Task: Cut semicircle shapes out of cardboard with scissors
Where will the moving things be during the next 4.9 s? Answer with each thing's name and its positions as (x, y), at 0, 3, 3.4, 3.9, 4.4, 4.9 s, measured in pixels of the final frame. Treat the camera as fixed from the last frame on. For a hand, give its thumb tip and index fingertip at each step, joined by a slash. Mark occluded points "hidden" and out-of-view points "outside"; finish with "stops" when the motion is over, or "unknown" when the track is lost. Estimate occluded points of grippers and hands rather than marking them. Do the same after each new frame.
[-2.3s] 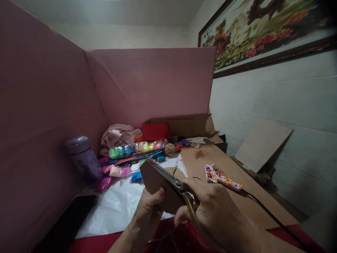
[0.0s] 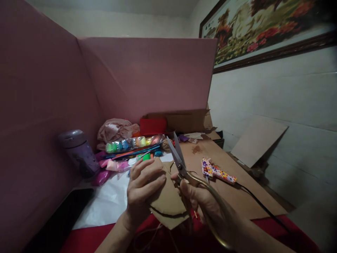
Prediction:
gold-handled scissors: (184, 174) (200, 159) (192, 154) (190, 154) (190, 155) (188, 159)
stack of cardboard semicircles: (166, 193) (173, 171) (168, 167) (166, 165) (167, 165) (166, 170)
left hand: (161, 187)/(157, 182) (161, 179)/(165, 172) (155, 171)/(158, 167) (151, 169)/(153, 167) (153, 169)/(155, 166) (152, 175)/(151, 173)
right hand: (180, 182)/(173, 178) (190, 166)/(192, 157) (183, 160)/(185, 153) (179, 160)/(183, 154) (180, 161)/(183, 153) (179, 167)/(180, 158)

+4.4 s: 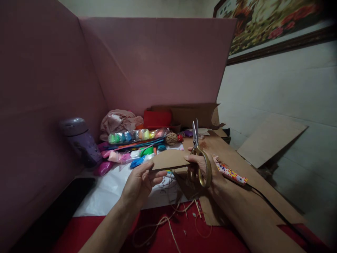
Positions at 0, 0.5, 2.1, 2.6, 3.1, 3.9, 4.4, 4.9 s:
gold-handled scissors: (196, 150) (194, 154) (193, 157) (186, 162) (185, 162) (183, 164) (185, 161) (192, 158)
stack of cardboard semicircles: (170, 160) (169, 164) (165, 162) (157, 169) (151, 166) (157, 168) (162, 173) (163, 172)
left hand: (155, 163)/(157, 159) (154, 168)/(153, 166) (153, 160)/(161, 159) (163, 166)/(168, 183) (160, 164)/(164, 172) (157, 161)/(161, 163) (160, 165)/(161, 164) (163, 169)/(168, 171)
right hand: (185, 156)/(188, 148) (183, 162)/(184, 153) (181, 163)/(182, 156) (176, 164)/(176, 161) unknown

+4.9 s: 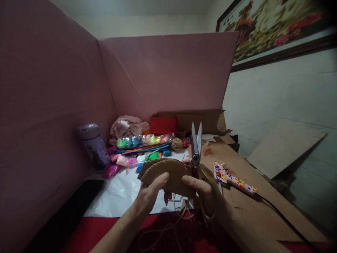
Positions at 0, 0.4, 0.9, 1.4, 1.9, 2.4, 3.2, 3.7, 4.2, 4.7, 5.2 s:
gold-handled scissors: (197, 163) (198, 162) (192, 166) (186, 168) (184, 170) (187, 172) (190, 184) (193, 166) (198, 161) (192, 171) (190, 169)
stack of cardboard semicircles: (168, 176) (171, 177) (172, 177) (173, 192) (163, 180) (168, 178) (166, 179) (174, 183) (177, 175) (169, 187) (162, 174)
left hand: (169, 173)/(173, 175) (169, 173)/(173, 179) (169, 170)/(171, 167) (165, 187)/(171, 171) (164, 183)/(166, 173) (169, 178)/(172, 170) (169, 187)/(174, 174) (170, 183)/(179, 179) (161, 168)/(160, 153) (169, 174)/(172, 165) (154, 164)/(155, 160)

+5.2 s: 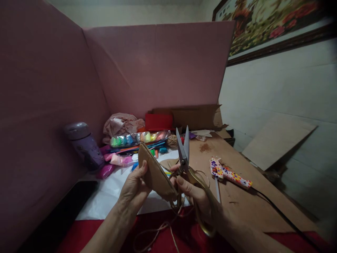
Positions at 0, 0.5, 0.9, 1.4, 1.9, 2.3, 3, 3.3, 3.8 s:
gold-handled scissors: (185, 167) (188, 177) (194, 180) (196, 181) (196, 178) (190, 183) (193, 177) (194, 175) (192, 180)
left hand: (148, 163)/(149, 159) (148, 163)/(148, 157) (150, 164)/(148, 155) (150, 164)/(148, 152) (149, 164)/(149, 154) (147, 164)/(152, 153) (155, 165)/(153, 154) (136, 159)/(140, 153) (137, 159)/(139, 156)
right hand: (177, 177)/(174, 170) (172, 189)/(177, 171) (176, 189)/(182, 171) (177, 189)/(183, 172) (177, 191)/(182, 172) (174, 189)/(180, 172) (177, 183)/(182, 168) (180, 184)/(183, 169) (177, 187)/(181, 172)

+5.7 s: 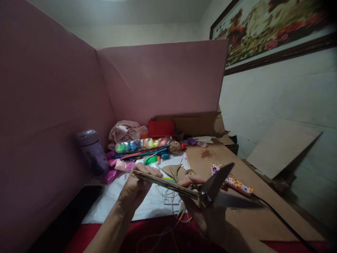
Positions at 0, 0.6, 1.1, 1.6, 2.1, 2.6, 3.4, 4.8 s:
gold-handled scissors: (204, 196) (191, 173) (187, 178) (183, 176) (186, 171) (185, 171) (188, 169) (160, 182)
stack of cardboard semicircles: (165, 185) (172, 186) (172, 191) (161, 181) (165, 179) (161, 179) (156, 179) (116, 166)
left hand: (152, 181)/(148, 177) (167, 186)/(174, 185) (173, 192)/(176, 197) (154, 168)/(158, 164) (161, 171)/(161, 168) (167, 176)/(169, 178) (165, 175)/(173, 180) (127, 159)/(123, 156)
right hand: (184, 191)/(189, 180) (181, 186)/(180, 171) (176, 191)/(176, 171) (174, 177)/(167, 178) (177, 181)/(173, 172) (177, 173)/(172, 175) (178, 185)/(175, 172) (153, 197)/(158, 195)

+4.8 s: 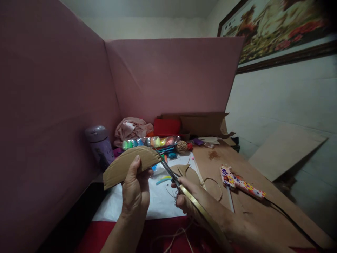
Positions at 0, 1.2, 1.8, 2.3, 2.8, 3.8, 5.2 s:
gold-handled scissors: (178, 183) (179, 181) (180, 181) (181, 181) (184, 182) (193, 187) (197, 190)
stack of cardboard semicircles: (131, 164) (135, 165) (137, 164) (142, 164) (144, 165) hidden (160, 172)
left hand: (142, 157)/(137, 155) (145, 157)/(140, 152) (148, 158)/(141, 152) (151, 159)/(144, 152) (154, 161)/(149, 155) unknown
right hand: (174, 200)/(175, 196) (174, 196)/(176, 191) (172, 197)/(174, 190) (177, 199)/(178, 196) (180, 198)/(183, 198) (194, 208)/(190, 202) (199, 217)/(199, 211)

